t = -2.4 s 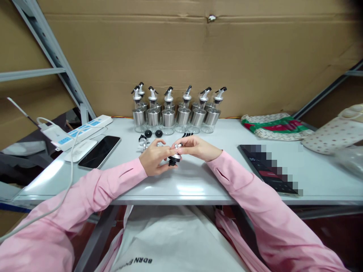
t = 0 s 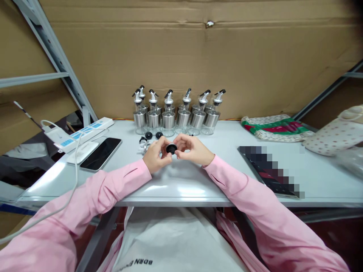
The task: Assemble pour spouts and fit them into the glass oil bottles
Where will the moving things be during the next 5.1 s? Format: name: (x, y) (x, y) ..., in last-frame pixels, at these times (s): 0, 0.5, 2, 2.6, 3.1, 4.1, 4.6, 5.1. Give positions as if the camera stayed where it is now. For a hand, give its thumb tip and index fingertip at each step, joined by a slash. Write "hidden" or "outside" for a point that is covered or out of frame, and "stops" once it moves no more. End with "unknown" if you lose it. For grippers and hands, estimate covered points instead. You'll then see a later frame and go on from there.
black spout lever: (191, 136) (191, 136) (190, 139) (186, 141) (184, 145) (183, 147) (179, 149) (174, 150)
left hand: (170, 155)/(170, 149) (168, 158)/(170, 153) (173, 155)/(182, 150) (176, 154)/(175, 144) (176, 156)/(177, 147) (176, 160)/(178, 151) (175, 157)/(178, 149) (175, 154)/(172, 147)
right hand: (175, 155)/(175, 147) (175, 157)/(178, 151) (194, 137)/(192, 137) (184, 135)/(185, 133) (178, 140)/(178, 139) (186, 155)/(179, 143) (181, 152)/(173, 141) (177, 154)/(172, 145)

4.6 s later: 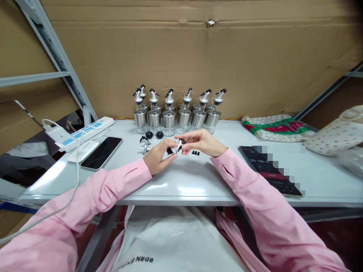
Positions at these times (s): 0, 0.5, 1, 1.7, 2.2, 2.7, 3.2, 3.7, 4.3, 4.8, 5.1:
silver pour spout with black stopper: (174, 150) (170, 150) (171, 148) (171, 148) (171, 150) (171, 153) (174, 159) (171, 153) (171, 152) (172, 153) (172, 157)
black spout lever: (180, 148) (174, 149) (173, 148) (176, 148) (177, 150) (177, 152) (179, 159) (176, 152) (176, 151) (177, 153) (177, 156)
left hand: (175, 156)/(178, 148) (176, 153)/(173, 147) (177, 152)/(174, 146) (178, 155)/(174, 146) (179, 159)/(173, 150) (179, 160)/(170, 152) (181, 171)/(172, 159) (179, 162)/(171, 153) (178, 160)/(168, 150) (178, 161)/(170, 152) (178, 166)/(169, 155)
right hand: (182, 151)/(173, 140) (178, 153)/(173, 144) (177, 150)/(175, 143) (178, 149)/(176, 142) (179, 150)/(174, 143) (178, 157)/(175, 148) (180, 166)/(178, 157) (178, 155)/(174, 148) (178, 152)/(177, 146) (179, 155)/(176, 148) (178, 159)/(177, 152)

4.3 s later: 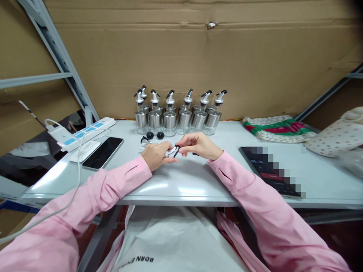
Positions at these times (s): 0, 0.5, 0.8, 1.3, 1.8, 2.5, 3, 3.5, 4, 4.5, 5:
silver pour spout with black stopper: (171, 152) (172, 153) (172, 157) (171, 156) (172, 158) (173, 158) (173, 156) (173, 149) (170, 141) (168, 142) (172, 156)
black spout lever: (176, 151) (177, 153) (178, 156) (175, 155) (176, 157) (175, 157) (179, 155) (175, 150) (175, 146) (174, 142) (177, 150)
left hand: (178, 160)/(169, 151) (178, 161)/(170, 152) (179, 166)/(169, 155) (177, 163)/(170, 154) (179, 167)/(171, 156) (176, 162)/(173, 157) (175, 160)/(174, 153) (173, 152)/(174, 147) (174, 149)/(167, 138) (170, 145)/(169, 138) (177, 160)/(174, 155)
right hand: (179, 153)/(178, 147) (179, 155)/(177, 149) (179, 159)/(178, 152) (176, 160)/(177, 152) (177, 163)/(177, 155) (177, 164)/(179, 155) (182, 162)/(180, 152) (179, 159)/(182, 147) (179, 150)/(183, 143) (167, 148)/(170, 148) (223, 94)/(218, 97)

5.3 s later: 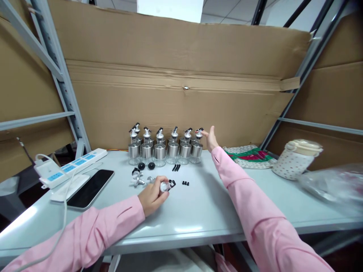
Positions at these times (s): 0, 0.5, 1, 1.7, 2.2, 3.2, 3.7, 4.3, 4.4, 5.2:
silver pour spout with black stopper: (165, 187) (161, 179) (156, 168) (168, 155) (169, 156) (169, 158) (169, 160) (173, 163) (173, 162) (176, 167)
black spout lever: (171, 184) (165, 173) (158, 162) hidden hidden (173, 153) (172, 154) (175, 155) (175, 155) (177, 159)
glass oil bottle with steel sleeve: hidden (208, 134) (179, 165) (168, 187) (168, 188) (166, 188) (167, 190) (170, 193) (171, 194) (172, 197)
left hand: (166, 192)/(168, 183) (163, 183)/(163, 178) (158, 174)/(154, 169) (170, 160)/(167, 154) (165, 163)/(168, 155) (170, 180)/(164, 154) (169, 179)/(166, 156) (172, 182)/(170, 161) (172, 182)/(170, 162) (174, 185)/(172, 166)
right hand: (215, 126)/(201, 131) (224, 122)/(212, 123) (186, 154)/(187, 136) (167, 176)/(175, 153) (165, 176)/(173, 156) (167, 176)/(173, 162) (169, 176)/(173, 163) (167, 173)/(171, 146) (168, 172)/(170, 148) (169, 175)/(171, 152)

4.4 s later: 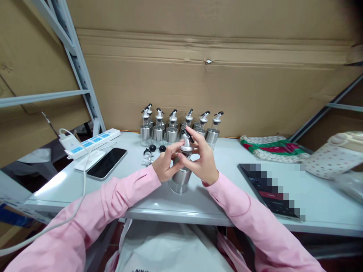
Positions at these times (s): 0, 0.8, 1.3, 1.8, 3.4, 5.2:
silver pour spout with black stopper: (187, 144) (189, 149) (188, 150) (188, 150) (261, 109) (217, 119)
black spout lever: (189, 137) (191, 141) (192, 143) (191, 144) (270, 102) hidden
glass oil bottle with steel sleeve: (181, 175) (183, 178) (181, 179) (180, 179) (234, 128) (211, 138)
left hand: (183, 164)/(183, 143) (185, 167)/(185, 148) (185, 167)/(185, 148) (184, 166)/(183, 147) (190, 178)/(195, 164) (188, 182)/(191, 179)
right hand: (180, 154)/(184, 128) (181, 157)/(186, 132) (179, 156)/(182, 134) (179, 156)/(182, 135) (231, 124)/(243, 119) (210, 138)/(218, 128)

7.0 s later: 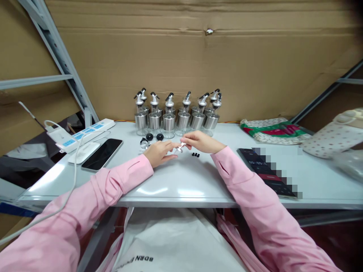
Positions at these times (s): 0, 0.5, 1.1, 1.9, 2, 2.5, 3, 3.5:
small black spout cap: (193, 154) (193, 154) (193, 154) (186, 152) (185, 151) (184, 142) (182, 142) (181, 144)
left hand: (178, 156)/(180, 146) (181, 167)/(184, 158) (179, 161)/(183, 153) stops
right hand: (180, 140)/(188, 148) (176, 147)/(185, 154) (195, 151)/(192, 152) (187, 152)/(186, 154) (186, 151)/(186, 154) (184, 144)/(186, 142) (184, 145)/(183, 142) (183, 147)/(182, 144)

